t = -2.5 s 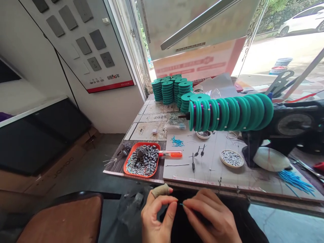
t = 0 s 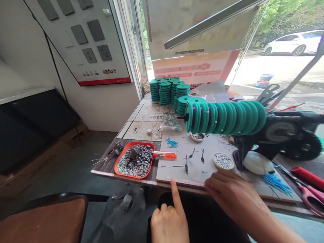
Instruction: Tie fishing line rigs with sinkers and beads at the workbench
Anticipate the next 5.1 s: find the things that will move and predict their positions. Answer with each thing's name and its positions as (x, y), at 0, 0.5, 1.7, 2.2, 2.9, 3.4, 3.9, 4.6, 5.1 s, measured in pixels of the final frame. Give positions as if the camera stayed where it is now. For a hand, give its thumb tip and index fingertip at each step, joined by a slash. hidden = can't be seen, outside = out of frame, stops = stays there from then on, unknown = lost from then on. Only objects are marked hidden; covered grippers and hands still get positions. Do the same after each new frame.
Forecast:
fishing line rig with black sinker: (202, 159) (211, 160) (215, 160) (218, 172) (211, 185) (206, 182) (207, 183) (203, 181) (204, 179)
left hand: (168, 210)/(172, 181) (169, 207)/(172, 180) (169, 201)/(172, 177) unknown
right hand: (208, 181)/(213, 194) (217, 180)/(222, 192) (221, 182)/(225, 193) (217, 201)/(221, 211) (201, 233)/(199, 236) (203, 223)/(208, 239) (199, 227)/(197, 230) (196, 222)/(200, 236) (202, 220)/(206, 230)

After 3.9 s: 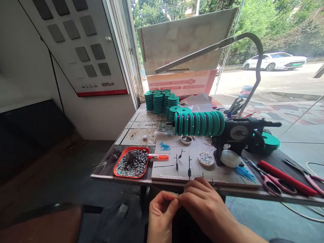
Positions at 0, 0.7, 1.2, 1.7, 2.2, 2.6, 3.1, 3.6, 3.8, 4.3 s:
fishing line rig with black sinker: (189, 173) (187, 172) (188, 171) (186, 170) (184, 171) (182, 171) (189, 173) (188, 173) (180, 170) (183, 171)
left hand: (178, 200)/(176, 202) (178, 202)/(165, 194) (184, 200)/(186, 205) (189, 203)/(188, 211) (181, 214)/(185, 218) (181, 214)/(185, 221) (182, 214)/(187, 222) (180, 213)/(183, 221) (178, 211)/(181, 219) (176, 212)/(180, 225)
right hand: (182, 201)/(182, 208) (181, 202)/(184, 212) (187, 202)/(189, 208) (186, 204)/(188, 207) (191, 203)/(184, 203) (185, 211)/(181, 218) (184, 208)/(187, 219) (182, 209)/(185, 216) (183, 207)/(184, 215) (183, 208)/(173, 209)

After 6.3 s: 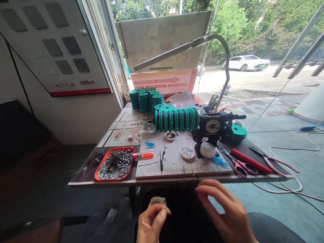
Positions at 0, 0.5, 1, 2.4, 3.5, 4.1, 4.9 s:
fishing line rig with black sinker: (161, 166) (167, 170) (178, 171) (169, 165) (174, 168) (177, 168) (167, 167)
right hand: (203, 194)/(198, 192) (207, 178)/(204, 180) (190, 232)/(184, 237) (171, 190)/(171, 200) (168, 200)/(171, 204) (168, 199)/(170, 206) (157, 183)/(160, 184)

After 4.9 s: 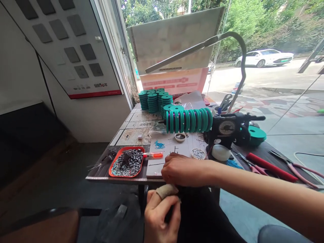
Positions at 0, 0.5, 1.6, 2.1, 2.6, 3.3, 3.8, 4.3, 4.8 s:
fishing line rig with black sinker: (178, 166) (172, 165) (189, 168) (171, 164) (172, 161) (192, 164) (184, 168) (187, 167) (181, 165)
left hand: (176, 203)/(182, 204) (181, 197)/(182, 205) (180, 194)/(182, 201) (172, 193)/(176, 190) (176, 188)/(181, 190) (189, 197)/(187, 203) (195, 201)/(193, 201) (200, 197)/(199, 202) (187, 196)/(188, 208)
right hand: (168, 181)/(172, 183) (181, 217)/(174, 211) (175, 191)/(179, 197) (173, 180)/(175, 185) (176, 176)/(174, 178) (186, 200)/(183, 207) (196, 201)/(198, 209) (206, 203)/(199, 212) (180, 197)/(180, 199)

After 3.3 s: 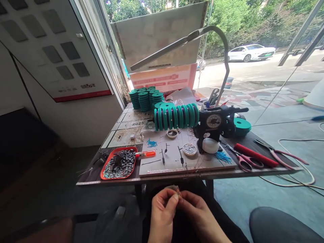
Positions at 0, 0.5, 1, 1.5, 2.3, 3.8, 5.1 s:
fishing line rig with black sinker: (182, 161) (175, 165) (178, 164) (171, 163) (162, 162) (183, 167) (168, 168)
left hand: (179, 193)/(178, 200) (185, 197)/(185, 197) (190, 193)/(191, 197) (176, 193)/(179, 205) (166, 189)/(170, 185) (184, 208)/(184, 214) (180, 207)/(180, 213)
right hand: (177, 197)/(175, 204) (187, 196)/(190, 204) (197, 197)/(191, 206) (171, 195)/(171, 197) (171, 177)/(173, 184) (194, 234)/(192, 238) (192, 230)/(188, 231)

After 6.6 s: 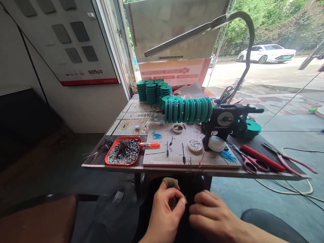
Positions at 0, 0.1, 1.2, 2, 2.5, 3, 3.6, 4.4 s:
fishing line rig with black sinker: (184, 159) (178, 159) (175, 158) (168, 150) (179, 157) (177, 158) (173, 155) (180, 161)
left hand: (183, 199)/(184, 205) (180, 201)/(183, 197) (182, 198)/(179, 197) (170, 190)/(174, 188) (180, 194)/(176, 195) (175, 198)/(179, 195) (175, 189)/(174, 196) (183, 201)/(184, 207)
right hand: (196, 223)/(195, 228) (185, 210)/(187, 220) (193, 215)/(184, 211) (157, 176)/(158, 177) (185, 207)/(183, 209) (173, 206)/(182, 218) (170, 174)/(174, 180) (190, 218)/(198, 235)

